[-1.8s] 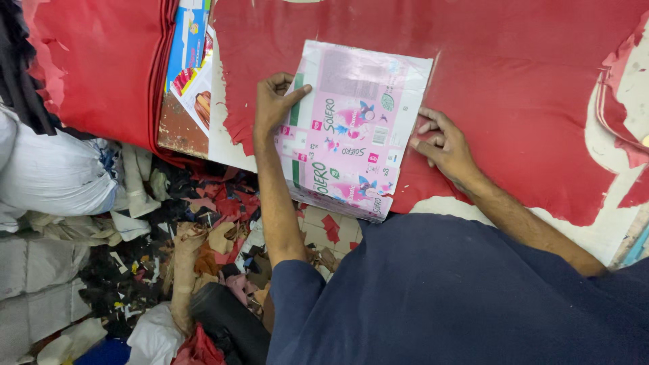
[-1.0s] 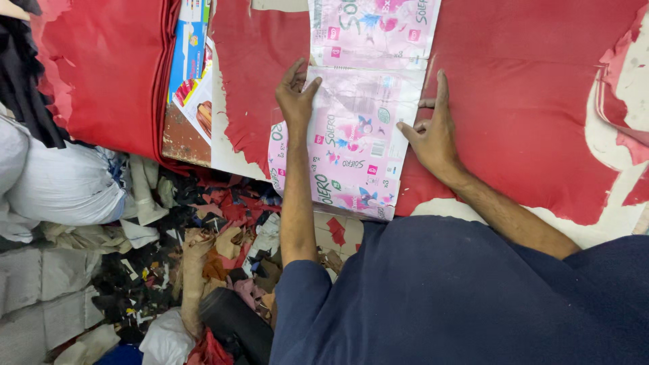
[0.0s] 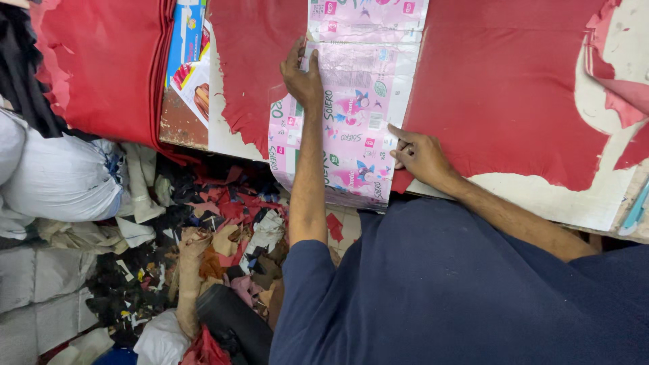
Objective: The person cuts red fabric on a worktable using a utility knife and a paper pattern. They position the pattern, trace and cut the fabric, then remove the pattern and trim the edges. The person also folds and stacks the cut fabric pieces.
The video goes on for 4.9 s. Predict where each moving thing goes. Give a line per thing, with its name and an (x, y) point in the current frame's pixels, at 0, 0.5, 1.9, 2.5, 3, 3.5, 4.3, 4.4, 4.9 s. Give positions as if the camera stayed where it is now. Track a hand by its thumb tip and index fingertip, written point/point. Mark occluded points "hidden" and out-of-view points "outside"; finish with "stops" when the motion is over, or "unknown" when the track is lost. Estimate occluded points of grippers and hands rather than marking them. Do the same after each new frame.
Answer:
pink printed paper pattern with beige back: (355, 96) (353, 99) (351, 92) (352, 90) (355, 85) (351, 97) (346, 123) stops
left hand: (317, 51)/(299, 34) (317, 43)/(295, 25) (361, 74)/(330, 53) (382, 120)/(350, 71) (380, 120)/(354, 68) (381, 120)/(355, 69) (329, 85)/(310, 69) (332, 80)/(311, 65) (313, 53)/(300, 53)
right hand: (394, 152)/(390, 126) (395, 149)/(394, 123) (397, 148)/(389, 125) (398, 142)/(389, 123) (426, 3)/outside outside (407, 92)/(393, 67) (405, 95)/(392, 68) (402, 96)/(394, 67)

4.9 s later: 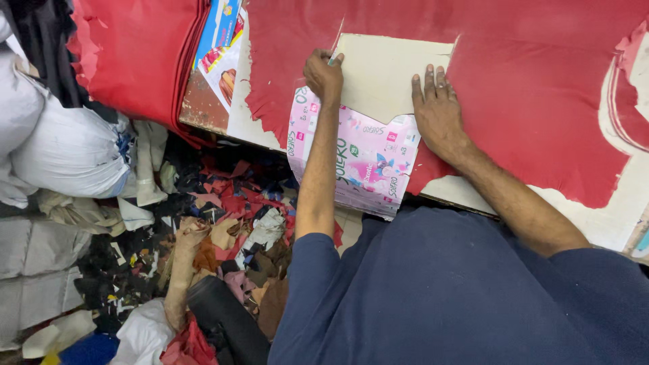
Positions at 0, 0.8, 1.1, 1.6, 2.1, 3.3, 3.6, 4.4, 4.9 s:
blue utility knife: (642, 243) (642, 243) (642, 243) (642, 243) (642, 243) (642, 243) outside outside (394, 15)
left hand: (343, 53)/(330, 52) (340, 45)/(332, 48) (339, 48)/(331, 50) (341, 48)/(333, 46) (336, 47)/(331, 44) (428, 58)/(357, 38) (431, 56)/(358, 34) (437, 59)/(367, 40) (445, 62)/(370, 42)
right hand: (425, 104)/(420, 75) (428, 103)/(420, 74) (425, 103)/(418, 76) (454, 110)/(428, 82) (437, 142)/(419, 120) (501, 158)/(498, 138) (635, 208)/(648, 208) (644, 121)/outside (415, 29)/(404, 12)

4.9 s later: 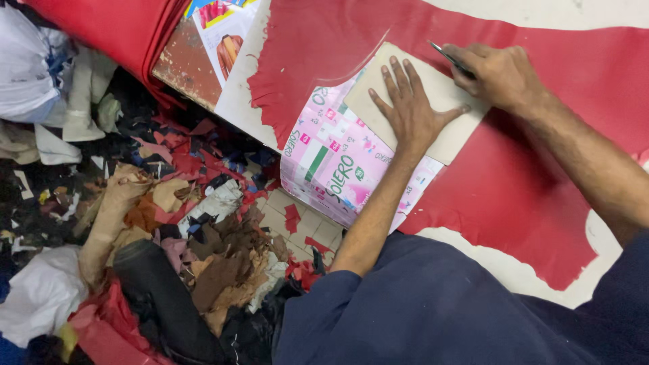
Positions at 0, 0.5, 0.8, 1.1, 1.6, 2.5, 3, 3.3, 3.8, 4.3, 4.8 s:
blue utility knife: (453, 61) (405, 39) (401, 38) (401, 39) (427, 55) (500, 97) (522, 107) (533, 109) (508, 101) stops
left hand: (468, 110)/(403, 62) (471, 114)/(405, 66) (471, 114)/(405, 67) (470, 115)/(408, 65) (467, 114)/(406, 58) (460, 108)/(403, 47) (462, 104)/(405, 42) (464, 104)/(424, 42) (462, 107)/(445, 50) stops
right hand: (455, 69)/(451, 49) (420, 56)/(408, 35) (422, 56)/(410, 40) (418, 58)/(407, 44) (447, 72)/(427, 53) (516, 114)/(496, 91) (530, 118)/(518, 93) (529, 113)/(529, 92) (517, 114)/(507, 94) (518, 116)/(504, 93) (513, 114)/(498, 91)

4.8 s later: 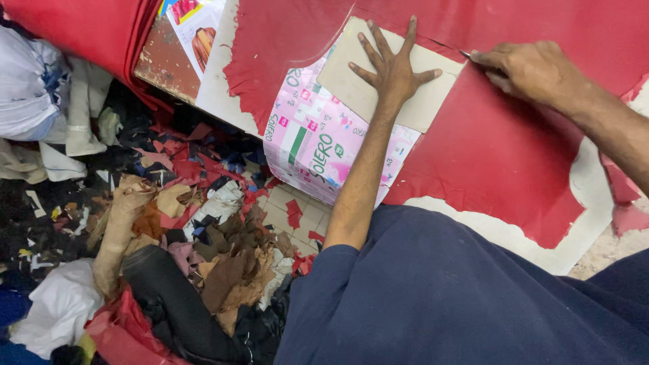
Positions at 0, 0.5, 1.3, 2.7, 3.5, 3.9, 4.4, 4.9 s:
blue utility knife: (479, 61) (503, 64) (428, 134) (398, 146) (406, 150) (427, 141) (441, 134) (457, 104)
left hand: (448, 76)/(414, 16) (449, 67)/(397, 7) (414, 81)/(387, 25) (406, 76)/(387, 32) (408, 76)/(383, 34) (408, 76)/(384, 37) (411, 75)/(385, 38) (414, 73)/(387, 35)
right hand: (491, 76)/(474, 54) (544, 78)/(510, 57) (416, 144)/(436, 110) (384, 162)/(415, 120) (389, 164)/(416, 124) (413, 147)/(449, 111) (427, 142)/(444, 112) (449, 116)/(456, 98)

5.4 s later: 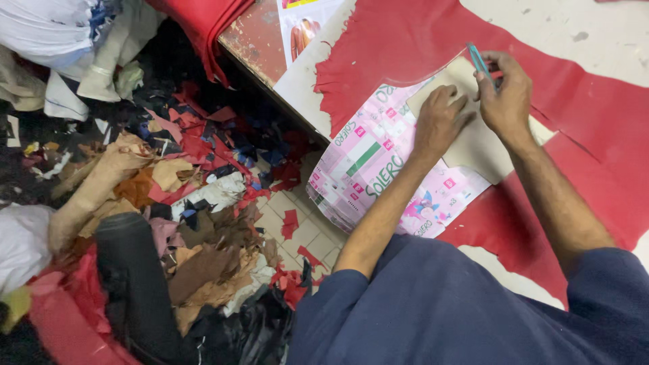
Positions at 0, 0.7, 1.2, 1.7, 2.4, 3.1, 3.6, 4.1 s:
blue utility knife: (480, 64) (434, 85) (391, 85) (410, 91) (490, 37) (410, 65) (374, 84) (391, 68)
left hand: (469, 115)/(464, 100) (432, 130)/(393, 102) (413, 132)/(394, 100) (431, 135)/(393, 104) (434, 134)/(394, 106) (437, 127)/(396, 99) stops
right hand: (480, 74)/(482, 58) (441, 94)/(437, 82) (403, 95)/(395, 84) (423, 99)/(413, 89) (501, 55)/(488, 50) (426, 64)/(414, 62) (392, 82)/(377, 81) (413, 68)/(391, 65)

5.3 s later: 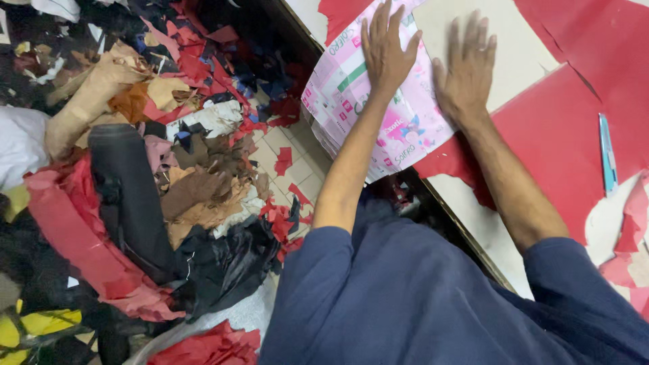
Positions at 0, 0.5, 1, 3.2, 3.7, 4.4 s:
blue utility knife: (607, 155) (607, 155) hidden (606, 223) (577, 300) (440, 150)
left hand: (426, 34)/outside (423, 125)/(377, 54) (422, 127)/(378, 60) unknown
right hand: (437, 60)/(465, 15) (400, 39)/outside unknown

